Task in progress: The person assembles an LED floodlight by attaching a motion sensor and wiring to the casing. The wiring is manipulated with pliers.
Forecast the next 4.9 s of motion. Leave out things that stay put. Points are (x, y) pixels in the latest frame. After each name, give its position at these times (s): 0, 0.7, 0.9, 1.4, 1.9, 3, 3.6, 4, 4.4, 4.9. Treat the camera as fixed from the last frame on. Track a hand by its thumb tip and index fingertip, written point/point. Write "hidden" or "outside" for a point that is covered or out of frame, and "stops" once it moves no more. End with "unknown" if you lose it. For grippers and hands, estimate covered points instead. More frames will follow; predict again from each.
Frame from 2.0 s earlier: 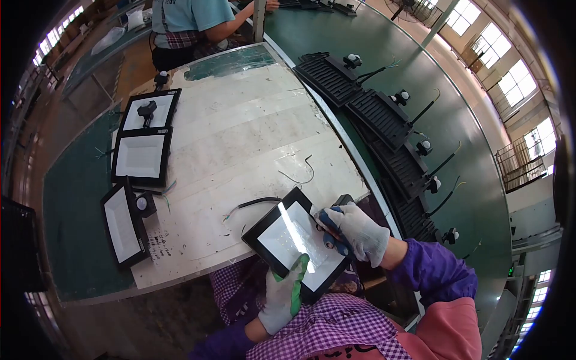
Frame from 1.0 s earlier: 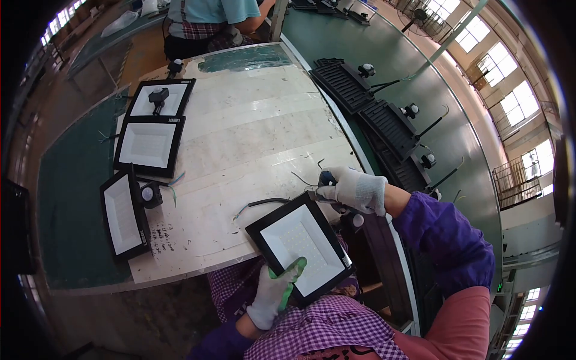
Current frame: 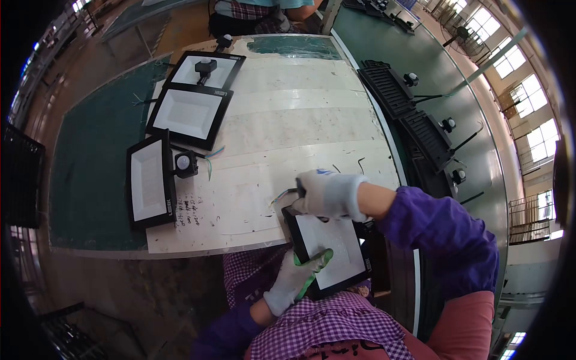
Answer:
black LED floodlight with motion sensor: (328, 249) (286, 250) (279, 245) (276, 244) (270, 249) (270, 246) (276, 242) (279, 246) (298, 271) (323, 192)
blue utility knife: (308, 212) (331, 206) (336, 200) (310, 201) (235, 231) (260, 281) (251, 296) (304, 304) (359, 261) (354, 116)
left hand: (323, 261)/(320, 245) (278, 282)/(279, 266) (265, 267)/(269, 254) (260, 264)/(263, 250) (257, 269)/(263, 255) (240, 253)/(266, 254) (242, 255)/(260, 250) (238, 250)/(263, 243) (231, 274)/(276, 265) (340, 200)/(325, 145)
right hand: (299, 209)/(315, 207) (316, 198)/(319, 201) (320, 191)/(326, 192) (292, 196)/(299, 191) (220, 228)/(234, 224) (274, 288)/(261, 288) (257, 298)/(241, 285) (314, 314)/(289, 299) (343, 299)/(341, 251) (346, 129)/(344, 119)

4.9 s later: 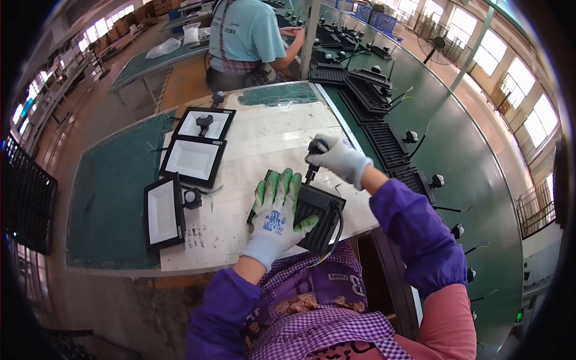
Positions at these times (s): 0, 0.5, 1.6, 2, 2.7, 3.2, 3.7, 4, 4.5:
black LED floodlight with motion sensor: (299, 212) (303, 216) (298, 209) (304, 211) (328, 205) (331, 202) (341, 179) (344, 176) (348, 170)
blue utility knife: (318, 148) (341, 157) (338, 191) (357, 193) (358, 173) (360, 178) (370, 170) (368, 177) (375, 182)
left hand: (314, 218)/(294, 174) (313, 214)/(290, 179) (327, 197)/(318, 178) (333, 189)/(336, 178) (344, 193)/(347, 187) (345, 191)/(344, 184) (350, 200)/(351, 192) (341, 204)/(341, 192) (350, 219)/(350, 201)
right hand: (311, 160)/(311, 153) (336, 161)/(331, 157) (324, 196)/(328, 195) (346, 193)/(344, 189) (347, 182)/(341, 183) (347, 176)/(343, 186) (360, 171)/(356, 183) (353, 174)/(345, 179) (360, 180)/(352, 186)

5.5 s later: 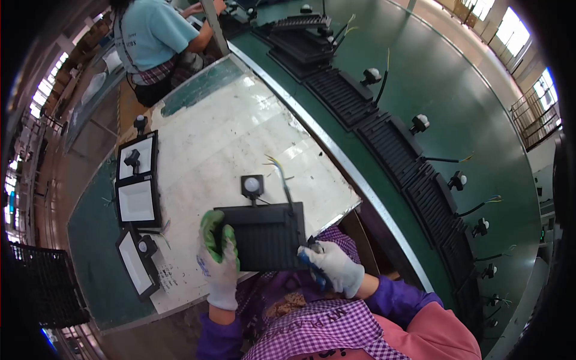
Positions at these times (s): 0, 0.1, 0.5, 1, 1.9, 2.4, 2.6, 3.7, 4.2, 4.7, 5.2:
black LED floodlight with motion sensor: (261, 237) (273, 238) (341, 100) (345, 86) stops
black LED floodlight with motion sensor: (137, 262) (137, 262) (137, 262) (137, 262) (226, 282) (257, 272) (258, 271) (271, 281) (275, 282) stops
blue utility knife: (316, 252) (323, 251) hidden hidden (231, 239) (303, 262) (290, 277) (276, 237) (262, 244) (224, 258) (229, 268)
left hand: (226, 231)/(216, 215) (241, 234)/(230, 216) (236, 235)/(227, 218) (143, 252)/(125, 244) (215, 310)/(209, 294) (258, 290)/(257, 279) (263, 293)/(255, 278) (261, 299)/(261, 280) stops
right hand: (299, 248)/(301, 262) (304, 251)/(305, 258) (373, 110)/(372, 115) (381, 95)/(379, 98) (226, 244)/(223, 226) (294, 252)/(291, 256) (276, 263)/(280, 275) (263, 236)/(275, 236) (249, 246)/(265, 238) (216, 261)/(230, 253) (216, 269)/(231, 261)

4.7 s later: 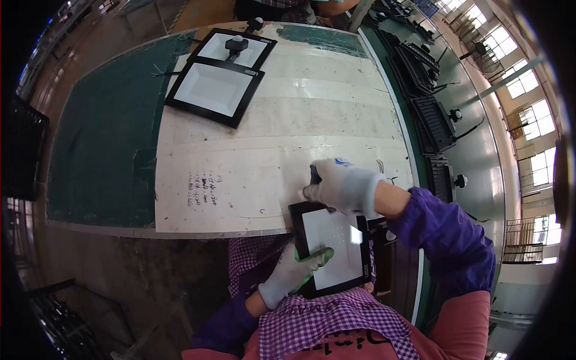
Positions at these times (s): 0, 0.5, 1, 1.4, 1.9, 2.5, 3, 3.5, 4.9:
black LED floodlight with motion sensor: (331, 247) (329, 247) (329, 248) (329, 246) (334, 249) (321, 220) (310, 215) (311, 215) (364, 196)
blue utility knife: (318, 198) (320, 211) (309, 209) (347, 203) (395, 240) (382, 257) (364, 258) (360, 259) (410, 152)
left hand: (329, 256)/(328, 240) (327, 254)/(326, 240) (326, 252)/(325, 238) (319, 250)/(326, 228) (320, 238)/(324, 233) (313, 230)/(304, 212) (303, 244)/(305, 218) (306, 241)/(295, 223) (353, 245)/(362, 197)
right hand: (307, 197)/(324, 197) (307, 206)/(320, 205) (295, 205)/(308, 204) (339, 214)/(335, 198) (392, 246)/(390, 228) (384, 243)/(373, 251) (358, 254)/(354, 255) (353, 246)/(353, 245) (403, 149)/(401, 137)

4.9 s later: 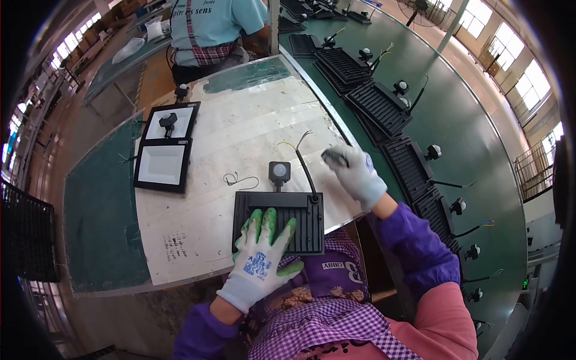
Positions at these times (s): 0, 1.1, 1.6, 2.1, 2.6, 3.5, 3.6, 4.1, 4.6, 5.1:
black LED floodlight with motion sensor: (279, 223) (280, 224) (281, 220) (281, 223) (285, 221) (280, 210) (281, 209) (277, 198) (279, 220) (386, 198)
blue utility knife: (335, 157) (306, 203) (339, 144) (326, 182) (337, 165) (345, 170) (346, 168) (343, 162) (342, 230) (416, 236)
left hand: (300, 265)/(291, 220) (296, 259)/(293, 221) (304, 209)/(300, 188) (315, 203)/(306, 181) (316, 189)/(311, 179) (305, 212)/(286, 186) (306, 216)/(290, 187) (309, 189)/(302, 173) (264, 204)/(248, 185) (339, 212)/(335, 193)
right hand: (324, 159)/(320, 147) (321, 203)/(314, 196) (327, 150)/(319, 153) (323, 188)/(313, 173) (327, 176)/(317, 166) (331, 167)/(324, 175) (333, 167)/(325, 177) (324, 160)/(313, 154) (328, 230)/(326, 239) (416, 215)/(412, 213)

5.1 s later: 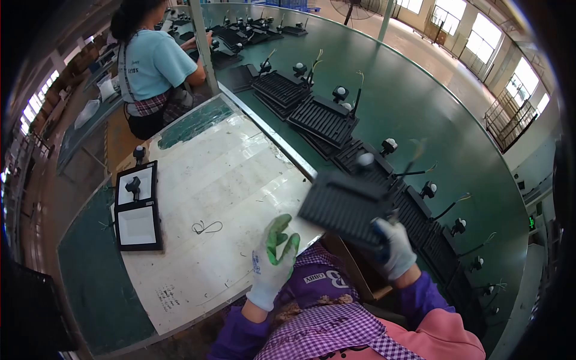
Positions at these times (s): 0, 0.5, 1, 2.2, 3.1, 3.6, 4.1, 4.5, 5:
black LED floodlight with motion sensor: (347, 207) (381, 160) (359, 172) stops
black LED floodlight with motion sensor: (139, 226) (139, 226) (161, 248) (265, 291) (269, 291) (265, 294) (266, 294) (269, 295) (258, 303)
blue utility knife: (382, 238) hidden hidden (306, 235) (267, 250) (247, 256) (240, 262) (221, 283) (226, 276)
left hand: (294, 238)/(287, 221) (164, 215)/(150, 206) (190, 233)/(164, 216) (264, 304)/(267, 293) (266, 308)/(262, 295) (259, 303)/(259, 290) (260, 303)/(261, 292) (262, 304)/(262, 295) (225, 314)/(239, 306)
right hand: (376, 219)/(373, 217) (410, 174)/(407, 175) (358, 195)/(353, 190) (299, 244)/(297, 225) (253, 246)/(267, 254) (236, 256)/(255, 252) (229, 264)/(248, 259) (211, 284)/(226, 279) (214, 278)/(228, 273)

